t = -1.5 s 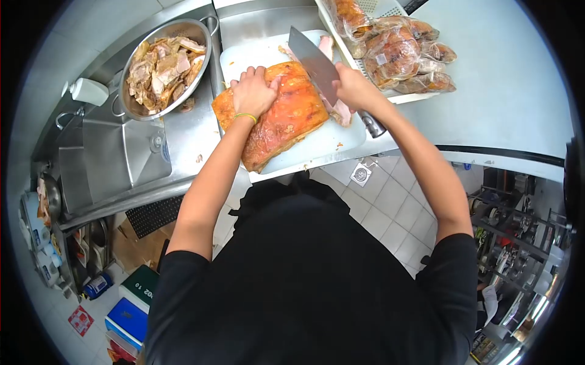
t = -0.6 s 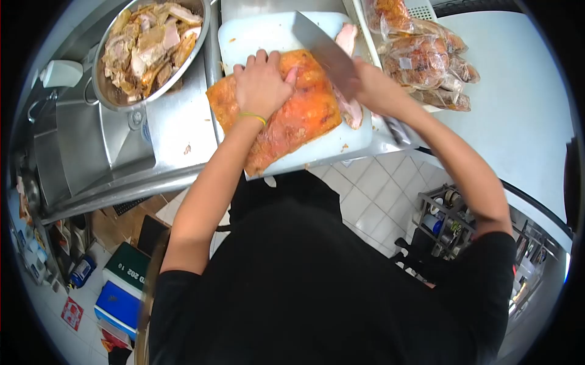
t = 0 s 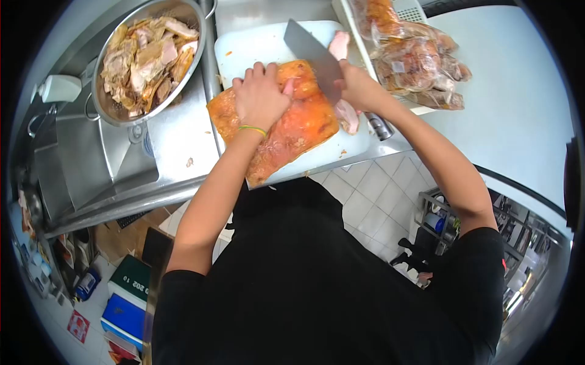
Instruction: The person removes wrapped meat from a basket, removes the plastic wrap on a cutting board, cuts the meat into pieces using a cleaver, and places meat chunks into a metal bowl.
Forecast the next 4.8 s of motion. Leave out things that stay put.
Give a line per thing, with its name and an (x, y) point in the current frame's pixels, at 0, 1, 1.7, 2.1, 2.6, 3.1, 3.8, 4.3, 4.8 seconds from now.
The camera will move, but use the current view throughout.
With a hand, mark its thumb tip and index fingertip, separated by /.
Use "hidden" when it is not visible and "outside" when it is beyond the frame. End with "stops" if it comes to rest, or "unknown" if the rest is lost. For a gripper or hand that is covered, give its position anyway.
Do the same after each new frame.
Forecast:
steel cleaver: (318, 62) (329, 92) (387, 134) (351, 168) (337, 100) (323, 94) (325, 74) (311, 59) (328, 81)
large roast pork slab: (276, 119) (282, 121) (285, 120) (271, 117) (273, 124) (268, 125) (283, 119) (283, 120) (288, 121)
left hand: (289, 84)/(273, 73) (291, 82)/(273, 67) (288, 79)/(272, 66) (227, 101)/(223, 101) (257, 82)/(247, 59) (231, 86)/(223, 69) (252, 89)/(242, 70) stops
right hand: (340, 84)/(343, 76) (348, 132)/(350, 120) (398, 171)/(398, 157) (361, 194)/(363, 186) (357, 135)/(357, 117) (345, 121)/(350, 111) (345, 98)/(349, 90) (328, 88)/(333, 80) (345, 109)/(347, 99)

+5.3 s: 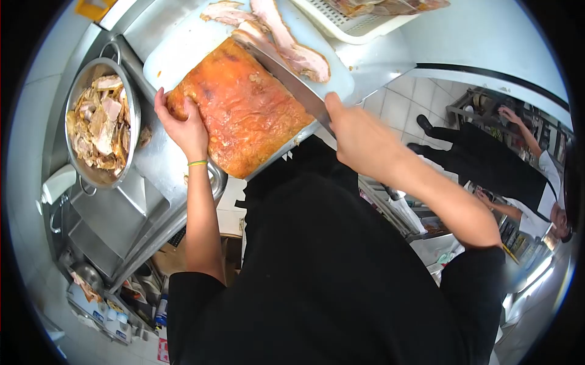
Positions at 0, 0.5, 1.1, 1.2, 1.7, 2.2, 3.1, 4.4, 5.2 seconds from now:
steel cleaver: (297, 88) (286, 74) (288, 80) (278, 71) (278, 18) (279, 47) (295, 74) (236, 126) (240, 115)
large roast pork slab: (238, 108) (237, 108) (237, 108) (234, 108) (233, 105) (237, 108) (229, 111) (228, 134) (233, 121)
left hand: (188, 98)/(163, 89) (186, 99)/(164, 89) (197, 58)/(193, 52) (200, 59)/(195, 53) (196, 65)/(191, 58) (194, 65)/(186, 57) (193, 172)/(196, 165) (229, 180)/(190, 158) unknown
right hand: (332, 130)/(327, 106) (327, 121)/(325, 108) (330, 127)/(325, 113) (313, 111)/(312, 99) (321, 80)/(321, 57) (312, 78)/(310, 62) (328, 99)/(327, 85) (283, 153)/(284, 139) (289, 142)/(286, 126)

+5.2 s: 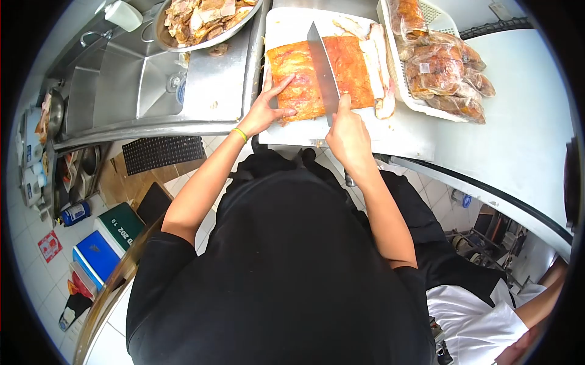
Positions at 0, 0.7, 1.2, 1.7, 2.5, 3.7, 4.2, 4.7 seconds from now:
large roast pork slab: (313, 80) (320, 78) (321, 79) (321, 80) (322, 82) (330, 85) stops
right hand: (336, 117)/(344, 106) (335, 120)/(344, 110) (336, 115)/(344, 107) (335, 120)/(344, 108) (335, 123)/(344, 109) (331, 89)/(338, 74) (330, 115)/(338, 106) (329, 108)/(333, 103)

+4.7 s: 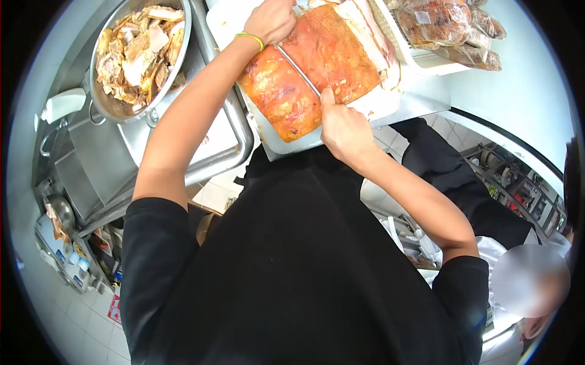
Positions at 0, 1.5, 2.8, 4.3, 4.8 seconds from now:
steel cleaver: (298, 69) (351, 91) (291, 118) (294, 138) (291, 116)
large roast pork slab: (315, 66) (336, 47) (338, 59) stops
roast pork block: hidden (285, 129) (280, 129) (289, 116) (289, 117)
left hand: (298, 5)/outside (255, 153)/(250, 105) (222, 135)/(217, 123) (265, 115)/(254, 101) (262, 113)/(246, 93)
right hand: (329, 114)/(332, 106) (391, 116)/(392, 108) (315, 173)/(322, 155) (320, 190)/(323, 171) (313, 174)/(316, 153)

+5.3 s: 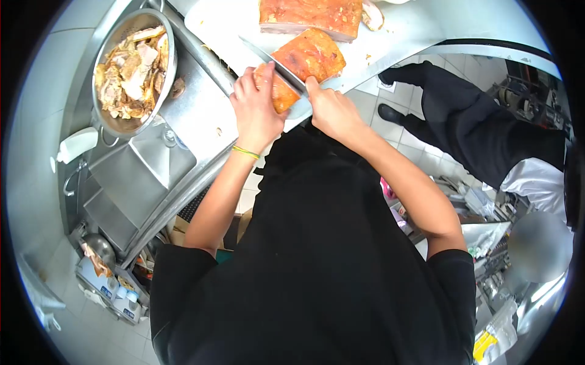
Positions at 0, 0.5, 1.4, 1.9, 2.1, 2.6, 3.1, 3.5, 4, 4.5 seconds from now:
steel cleaver: (282, 69) (295, 61) (259, 62) (257, 33) (261, 47) (264, 45) (284, 23) (347, 60) (394, 88) (407, 32)
roast pork block: (311, 57) (311, 57) (311, 57) (311, 57) (311, 57) (311, 57) (311, 57) (311, 57) (332, 57) (329, 66)
small roast pork chunk: (276, 91) (227, 52) (260, 65) (259, 65) (258, 67) (245, 69) (188, 41) outside outside outside
left hand: (283, 108)/(267, 66) (232, 71)/(206, 45) (252, 50)/(248, 36) (253, 42)/(252, 29) (251, 43)/(249, 31) (249, 60)/(223, 51) (162, 31)/(201, 14) outside (338, 101)/(342, 55) (346, 85)/(323, 44)
right hand: (322, 106)/(316, 92) (329, 109)/(332, 95) (281, 134)/(285, 125) (282, 86)/(285, 75) (288, 104)/(290, 90) (285, 97)/(286, 79) (302, 70)/(303, 53) (355, 112)/(358, 94) (396, 133)/(399, 117) (422, 86)/(423, 78)

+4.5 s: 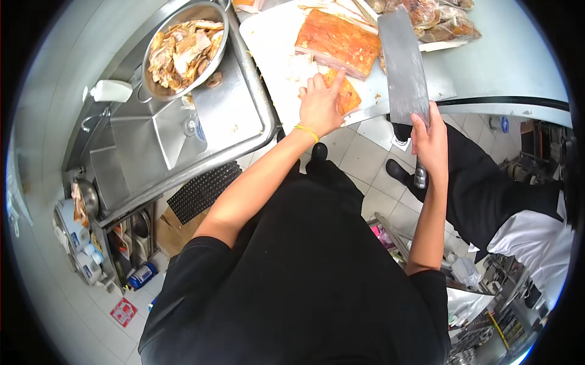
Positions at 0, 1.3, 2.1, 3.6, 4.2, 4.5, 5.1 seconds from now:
steel cleaver: (404, 68) (304, 76) (290, 68) (317, 85) (307, 65) (275, 37) (279, 38)
roast pork block: (340, 93) (277, 84) (278, 81) (276, 85) (266, 55) (265, 54) (262, 52)
pink pork trimming: (303, 69) (303, 69) (303, 69) (330, 82) (337, 82) stops
left hand: (351, 111)/(339, 73) (275, 73)/(270, 59) (281, 74)/(281, 64) (286, 116)/(258, 71) (266, 68)/(256, 37) (260, 51)/(256, 41) (242, 46)/(242, 39)
right hand: (411, 116)/(414, 110) (313, 128)/(321, 118) (301, 115)/(304, 110) (336, 124)/(338, 113) (319, 110)/(327, 101) (291, 78)/(298, 70) (287, 75)/(296, 64)

